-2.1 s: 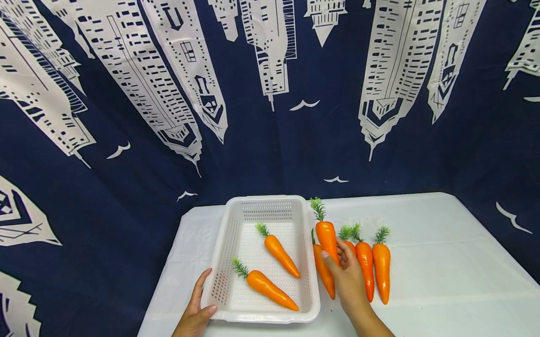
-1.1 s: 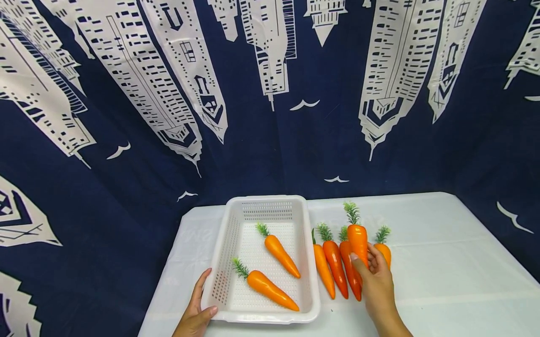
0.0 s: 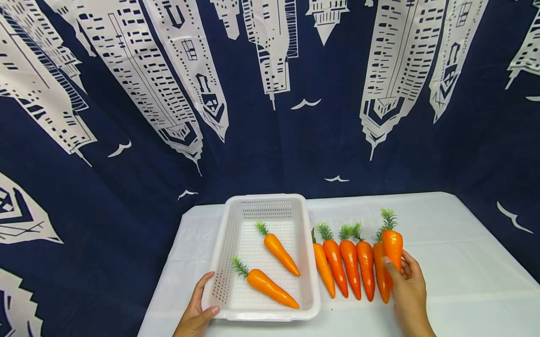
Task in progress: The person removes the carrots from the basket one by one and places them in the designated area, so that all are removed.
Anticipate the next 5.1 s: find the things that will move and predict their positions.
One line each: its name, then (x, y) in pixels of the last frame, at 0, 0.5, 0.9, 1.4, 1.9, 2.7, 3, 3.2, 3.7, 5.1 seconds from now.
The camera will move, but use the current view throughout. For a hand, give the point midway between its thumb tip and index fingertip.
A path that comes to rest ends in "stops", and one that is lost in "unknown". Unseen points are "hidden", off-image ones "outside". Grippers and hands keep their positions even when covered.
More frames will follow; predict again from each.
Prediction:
dark orange toy carrot: (392, 249) (399, 255) (398, 259) (400, 264) stops
right hand: (398, 252) (406, 256) (406, 260) (407, 264) (408, 265) (414, 267) (413, 267) (414, 266) (417, 262) (381, 256)

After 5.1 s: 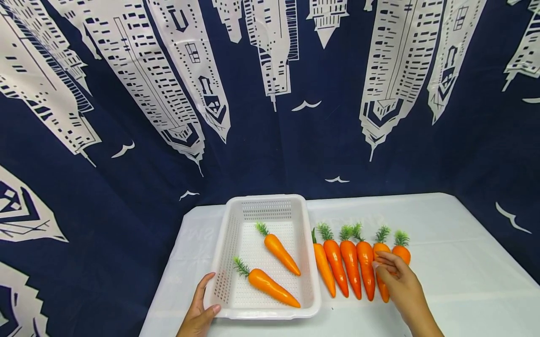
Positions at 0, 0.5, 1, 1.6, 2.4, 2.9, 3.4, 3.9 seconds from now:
right hand: (381, 255) (370, 255) (358, 257) (345, 257) (317, 269) (300, 275) (284, 276) (272, 275)

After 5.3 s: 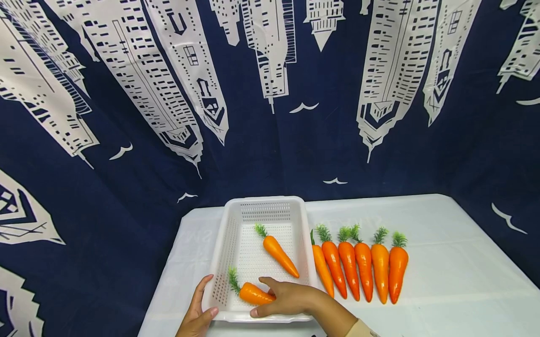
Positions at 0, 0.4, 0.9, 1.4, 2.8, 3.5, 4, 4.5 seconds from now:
large light orange toy carrot: (257, 296) (254, 301) (252, 302) (252, 301) (247, 291) (247, 287) (252, 276) (258, 265)
right hand: (262, 296) (261, 305) (261, 304) (263, 302) (262, 292) (263, 288) (266, 278) (271, 270)

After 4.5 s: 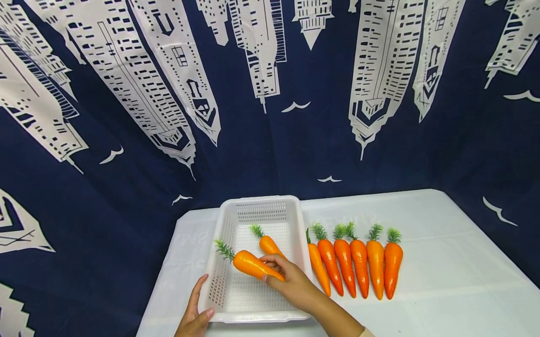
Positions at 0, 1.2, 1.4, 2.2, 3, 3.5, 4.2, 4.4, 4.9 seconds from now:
large light orange toy carrot: (252, 266) (285, 242) (293, 240) (324, 242) (344, 244) (358, 245) (373, 248) (379, 249) (396, 253)
right hand: (266, 269) (295, 247) (304, 246) (336, 249) (355, 250) (368, 251) (383, 255) (390, 256) (407, 258)

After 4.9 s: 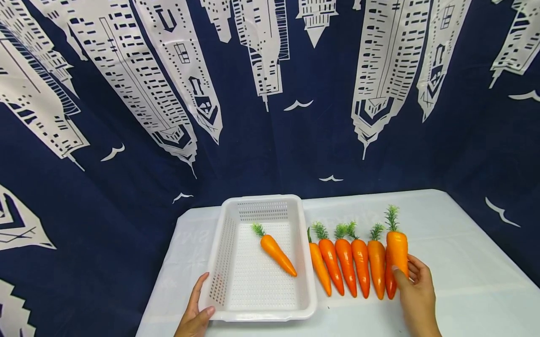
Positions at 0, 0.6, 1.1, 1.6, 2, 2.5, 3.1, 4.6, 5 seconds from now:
large light orange toy carrot: (398, 253) (409, 259) (413, 260) (412, 263) (410, 265) (412, 265) stops
right hand: (409, 258) (420, 263) (423, 264) (422, 266) (421, 267) (425, 268) (426, 270) (401, 257) (390, 257)

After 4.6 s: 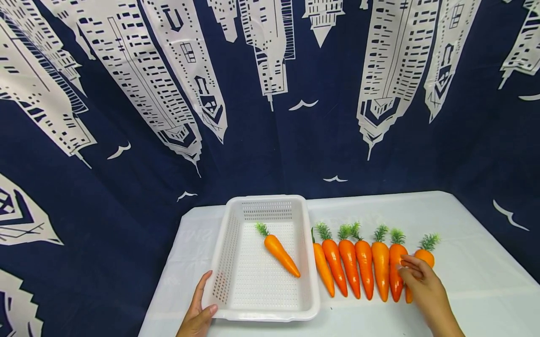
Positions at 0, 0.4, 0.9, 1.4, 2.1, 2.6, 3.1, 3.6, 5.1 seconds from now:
right hand: (406, 259) (395, 259) (382, 261) (368, 263) (351, 262) (341, 259) (334, 258) (327, 255) (293, 257)

